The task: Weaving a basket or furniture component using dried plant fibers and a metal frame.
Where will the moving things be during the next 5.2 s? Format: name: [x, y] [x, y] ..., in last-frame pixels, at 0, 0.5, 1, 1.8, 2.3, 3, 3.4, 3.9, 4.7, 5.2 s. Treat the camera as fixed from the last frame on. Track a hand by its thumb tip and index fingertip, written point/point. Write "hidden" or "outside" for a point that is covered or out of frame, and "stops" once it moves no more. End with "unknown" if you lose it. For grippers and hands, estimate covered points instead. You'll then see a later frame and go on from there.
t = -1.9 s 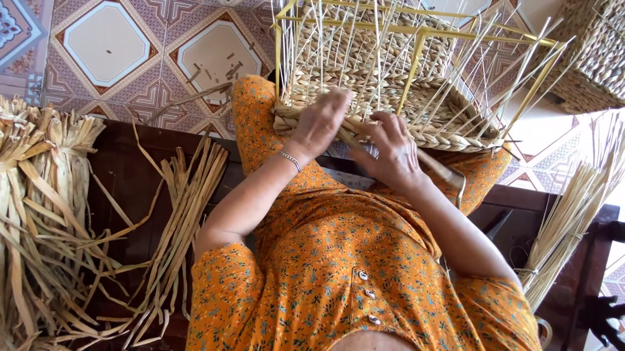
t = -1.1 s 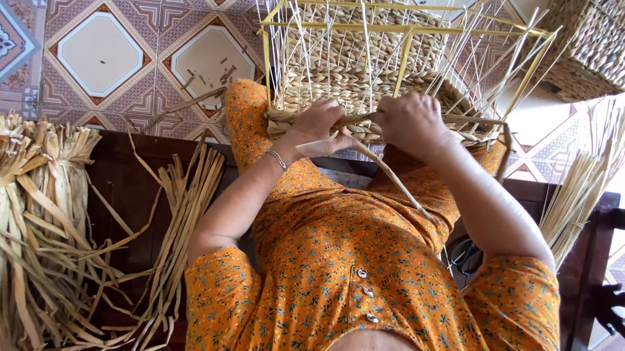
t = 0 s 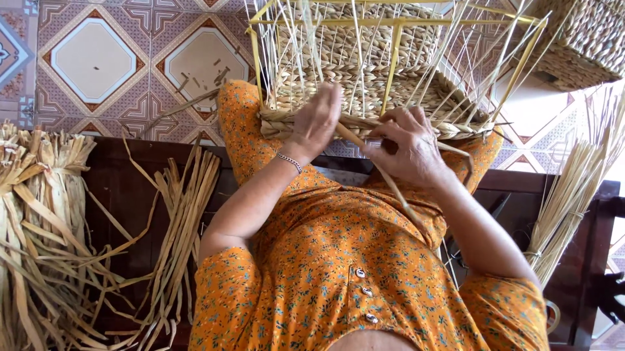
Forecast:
woven basket with yellow metal frame: [379, 76] [381, 78] [378, 78] [381, 82] [380, 86] [379, 82] [373, 84] [364, 88] [373, 82] [369, 83]
dried fiber weaving strand: [447, 148] [453, 158] [408, 166] [375, 139] [458, 121] [470, 129] [441, 131] [436, 147] [473, 152] [461, 161]
short dried fiber strand: [383, 174] [362, 117] [372, 119] [444, 158] [421, 159] [392, 159] [388, 163] [364, 168] [384, 147] [376, 139]
left hand: [337, 102]/[339, 83] [348, 139]/[349, 125] [348, 117]/[346, 116] [353, 107]/[347, 81] [356, 138]/[368, 117] [358, 122]/[363, 113] [361, 112]/[357, 112] [345, 107]/[344, 104] [348, 129]/[359, 118] [356, 113]/[357, 113]
right hand: [367, 146]/[377, 131] [382, 109]/[380, 109] [374, 116]/[382, 117] [374, 148]/[385, 126] [391, 121]/[394, 121] [376, 118]/[400, 118] [445, 137]/[466, 143] [450, 149]/[467, 158] [393, 125]/[389, 108] [378, 108]/[378, 83]

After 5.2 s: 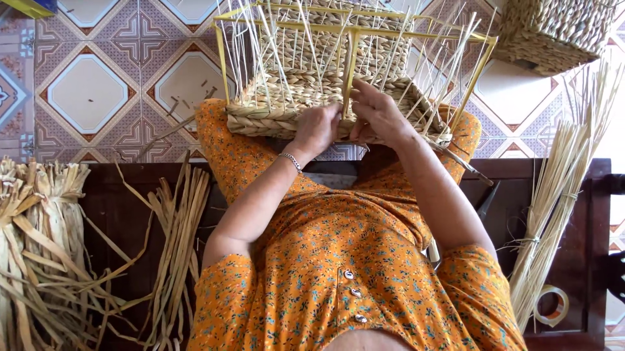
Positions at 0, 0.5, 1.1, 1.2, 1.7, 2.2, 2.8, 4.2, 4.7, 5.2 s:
woven basket with yellow metal frame: [347, 82] [347, 81] [350, 88] [344, 87] [330, 91] [315, 92] [348, 86] stops
dried fiber weaving strand: [444, 151] [435, 153] [391, 137] [383, 137] [368, 138] [371, 159] [413, 159] [383, 138] [389, 155] [409, 173]
short dried fiber strand: [359, 137] [366, 129] [366, 150] [366, 150] [366, 150] hidden hidden hidden hidden hidden
long dried fiber strand: hidden hidden hidden hidden [163, 244] [159, 244] [506, 186] [489, 209] [474, 136] [478, 154]
left hand: [337, 112]/[339, 112] [352, 106]/[339, 116] [299, 118]/[303, 115] [228, 132]/[231, 127] [176, 186]/[173, 184] [211, 184]/[206, 184] [345, 133]/[351, 123] [353, 116]/[366, 101] [369, 139]/[365, 128] [363, 130]/[363, 122]
right hand: [356, 105]/[355, 81] [365, 122]/[370, 122] [389, 134]/[386, 143] [394, 132]/[386, 148] [382, 157]/[385, 162] [312, 173]/[308, 166] [560, 171]/[561, 164] [387, 152]/[391, 142] [397, 115]/[404, 119] [390, 131]/[404, 130]

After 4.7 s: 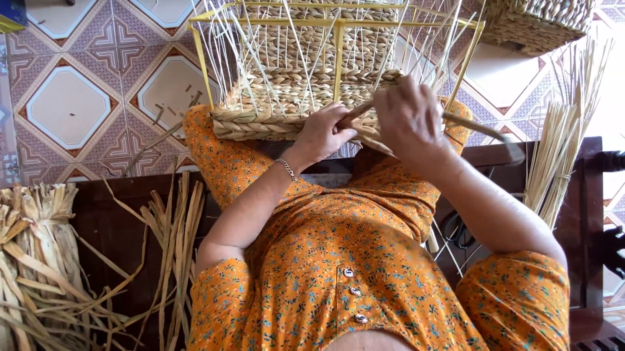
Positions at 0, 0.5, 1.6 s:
dried fiber weaving strand: [376, 145] [396, 163] hidden
long dried fiber strand: [459, 120] [464, 138] [501, 163]
left hand: [355, 130]/[350, 119] [347, 122]/[347, 114] [354, 133]/[368, 117]
right hand: [379, 104]/[386, 108] [374, 120]/[389, 119] [388, 127]/[383, 118]

